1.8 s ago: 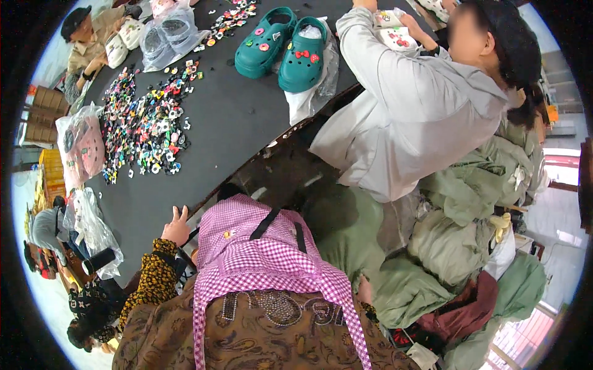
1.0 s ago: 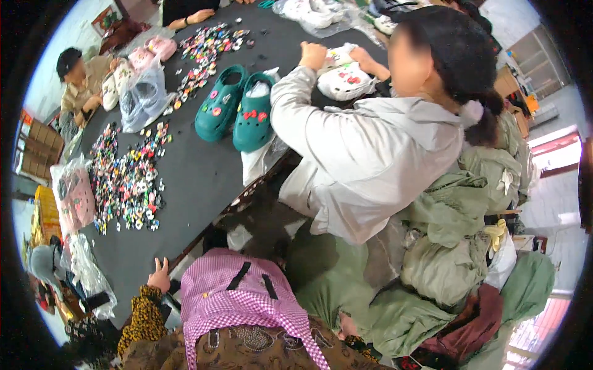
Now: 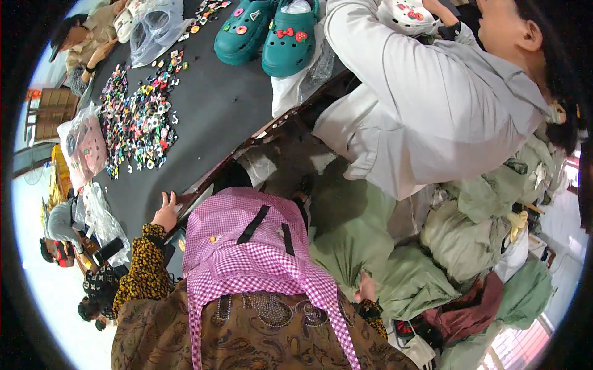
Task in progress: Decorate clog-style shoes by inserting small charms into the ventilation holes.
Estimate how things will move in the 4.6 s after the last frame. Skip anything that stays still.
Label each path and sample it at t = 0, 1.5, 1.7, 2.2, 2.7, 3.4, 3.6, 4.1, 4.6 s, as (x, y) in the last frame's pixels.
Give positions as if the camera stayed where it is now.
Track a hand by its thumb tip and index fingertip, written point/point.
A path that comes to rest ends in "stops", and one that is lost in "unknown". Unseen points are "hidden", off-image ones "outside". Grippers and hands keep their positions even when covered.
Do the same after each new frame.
green woven sack: (350, 227) (344, 219) (356, 239) (363, 237) (345, 223) (337, 225) (334, 212) (319, 194) (313, 188)
left hand: (174, 214)/(173, 193) (310, 253)/(324, 235) (336, 240)/(339, 216) (317, 212)/(323, 206) (305, 199)/(296, 198) (300, 191)/(305, 191) (287, 175)/(293, 174) (268, 163)/(267, 160) (159, 206)/(166, 202)
right hand: (357, 274)/(359, 274) (378, 196)/(373, 196) (369, 197)/(365, 201) (345, 232)/(352, 230) (347, 267)/(342, 273) (352, 288)/(360, 289) (366, 282)/(372, 283) (347, 247)/(359, 241) (282, 212)/(305, 186)

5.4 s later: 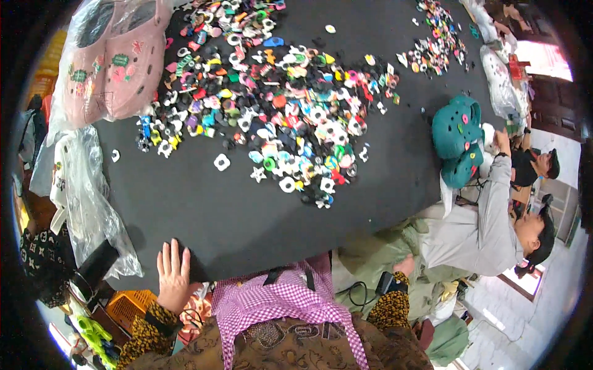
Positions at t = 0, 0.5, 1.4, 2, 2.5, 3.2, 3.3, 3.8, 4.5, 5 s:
green woven sack: (385, 254) (380, 254) hidden hidden hidden (365, 244) (362, 241) (364, 250) (358, 249) (361, 256)
clear plastic bag: (381, 252) (381, 252) (381, 252) (381, 252) (381, 252) (381, 252) (381, 252) (381, 252) (381, 252) (358, 243)
right hand: (396, 260)/(406, 256) (405, 252)/(404, 247) (415, 62)/(388, 64) (298, 76)/(288, 72) (252, 85)/(253, 76) (358, 206)/(362, 207) (349, 212)/(360, 209) (347, 260)/(352, 256) (350, 267)/(352, 263) (364, 253)/(369, 249)

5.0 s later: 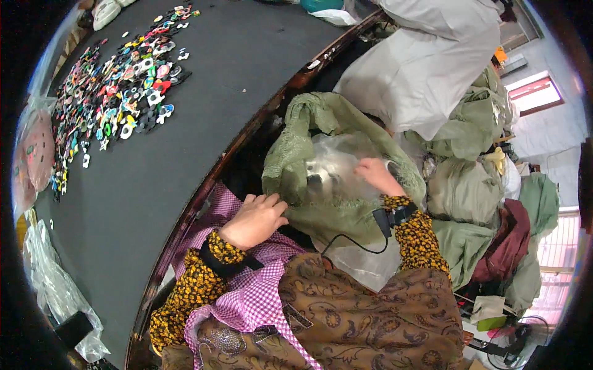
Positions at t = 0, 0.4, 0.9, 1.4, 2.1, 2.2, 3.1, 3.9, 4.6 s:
green woven sack: (334, 166) (318, 173) stops
clear plastic bag: (338, 168) (347, 175) (413, 120) (314, 6) (37, 204) (43, 226) (116, 179) (123, 170) (80, 168)
white clog with star and Y charms: (324, 176) (355, 181) (380, 170) (217, 125) (75, 230) (83, 233) (123, 206) (120, 195) (130, 197)
white clog with N and 30 charms: hidden hidden (357, 96) (230, 37) (29, 223) (36, 214) (85, 144) (88, 131) (94, 102)
left hand: (284, 221)/(282, 208) (277, 234)/(274, 219) (263, 242)/(259, 213) (144, 202)/(166, 163) (53, 273)/(55, 253) (63, 269)/(64, 247) (70, 215)/(75, 210) (81, 221)/(84, 215) (38, 242)/(39, 238)
right hand: (356, 172)/(360, 164) (396, 135)/(393, 140) (532, 44)/(524, 39) unknown

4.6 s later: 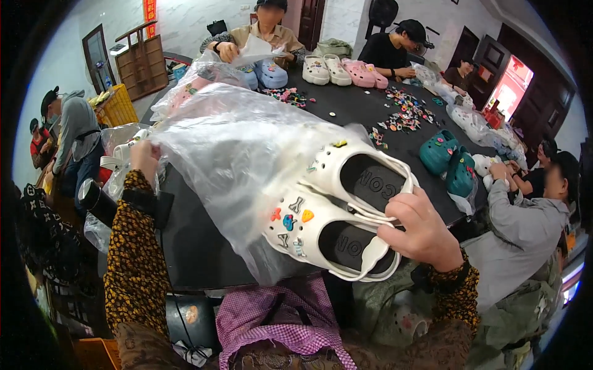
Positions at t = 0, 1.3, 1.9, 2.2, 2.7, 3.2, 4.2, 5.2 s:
clear plastic bag: (236, 162) (232, 170) (184, 197) (209, 153) stops
white clog with star and Y charms: (329, 236) (309, 177) (230, 204) (231, 200) (230, 208) (225, 189) (238, 181) (238, 181)
white clog with N and 30 charms: (361, 178) (355, 151) (281, 175) (282, 175) (283, 187) (274, 200) (281, 218) (268, 216)
left hand: (152, 144)/(155, 144) (231, 208)/(236, 206) (199, 237)/(196, 230) (198, 211)/(196, 198) (239, 196)/(246, 165) (234, 210)/(240, 187) (238, 223)/(241, 208) (264, 237)/(252, 229)
right hand: (390, 237)/(389, 229) (359, 205)/(363, 195) (249, 232)/(259, 223) (249, 233)/(255, 210) (299, 206)/(302, 184) (276, 246)/(282, 213) (367, 180)/(362, 179) (332, 178)/(329, 167)

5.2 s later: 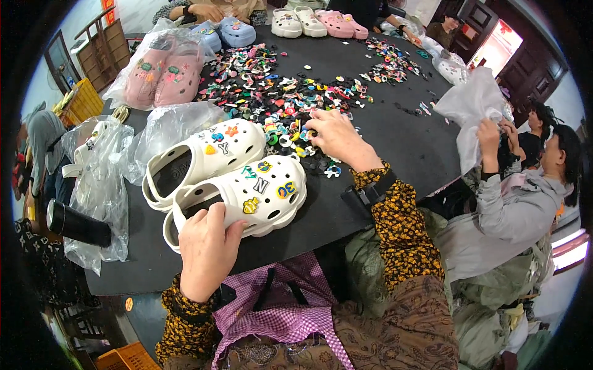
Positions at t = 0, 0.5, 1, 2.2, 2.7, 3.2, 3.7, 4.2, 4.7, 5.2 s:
white clog with N and 30 charms: (241, 199) (239, 198) (238, 198) (225, 207) (219, 209) (241, 202) (240, 198) (245, 202) (241, 205) (237, 202)
small yellow charm: hidden (294, 136) (295, 139) (246, 181) (236, 176) hidden hidden hidden hidden hidden
left hand: (240, 224)/(224, 218) (238, 225)/(222, 218) (239, 225)/(222, 216) (243, 224)/(228, 215) (240, 224)/(225, 215) (237, 226)/(223, 214) (225, 207)/(214, 197) (219, 210)/(221, 189) (222, 193)/(219, 199) (221, 201)/(226, 193)
right hand: (311, 139)/(307, 127) (303, 134)/(299, 131) (300, 157)/(296, 151) (257, 186)/(250, 177) (247, 176)/(242, 171) (243, 189)/(240, 184) (239, 186)/(238, 184) (241, 180)/(237, 177) stops

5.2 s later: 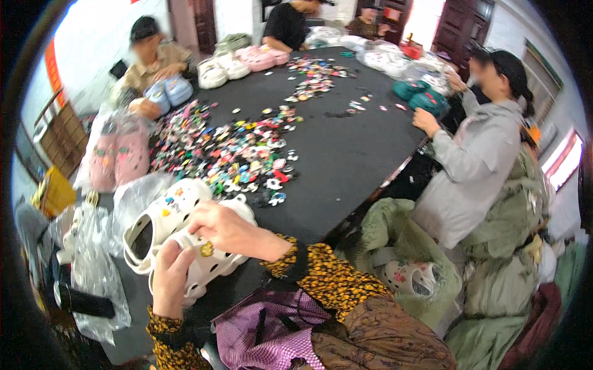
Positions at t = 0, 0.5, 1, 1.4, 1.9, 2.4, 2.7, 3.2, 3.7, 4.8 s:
white clog with N and 30 charms: (204, 250) (197, 258) (194, 258) (194, 259) (196, 258) (193, 258) (193, 255) (193, 252) (196, 250) (193, 255)
left hand: (190, 252)/(193, 244) (204, 255)/(204, 254) (204, 254)/(201, 255) (202, 252)/(200, 255) (204, 254)/(201, 256) (203, 255)/(199, 258) (206, 258)/(198, 261) (204, 253)/(196, 257) stops
right hand: (199, 230)/(195, 229) (213, 229)/(205, 223) (212, 227)/(202, 222) (212, 228)/(203, 221) (212, 227)/(202, 222) (211, 235)/(199, 232) (213, 249)/(200, 243) (213, 254)/(202, 244) (213, 250)/(200, 243) (205, 239)/(188, 226)

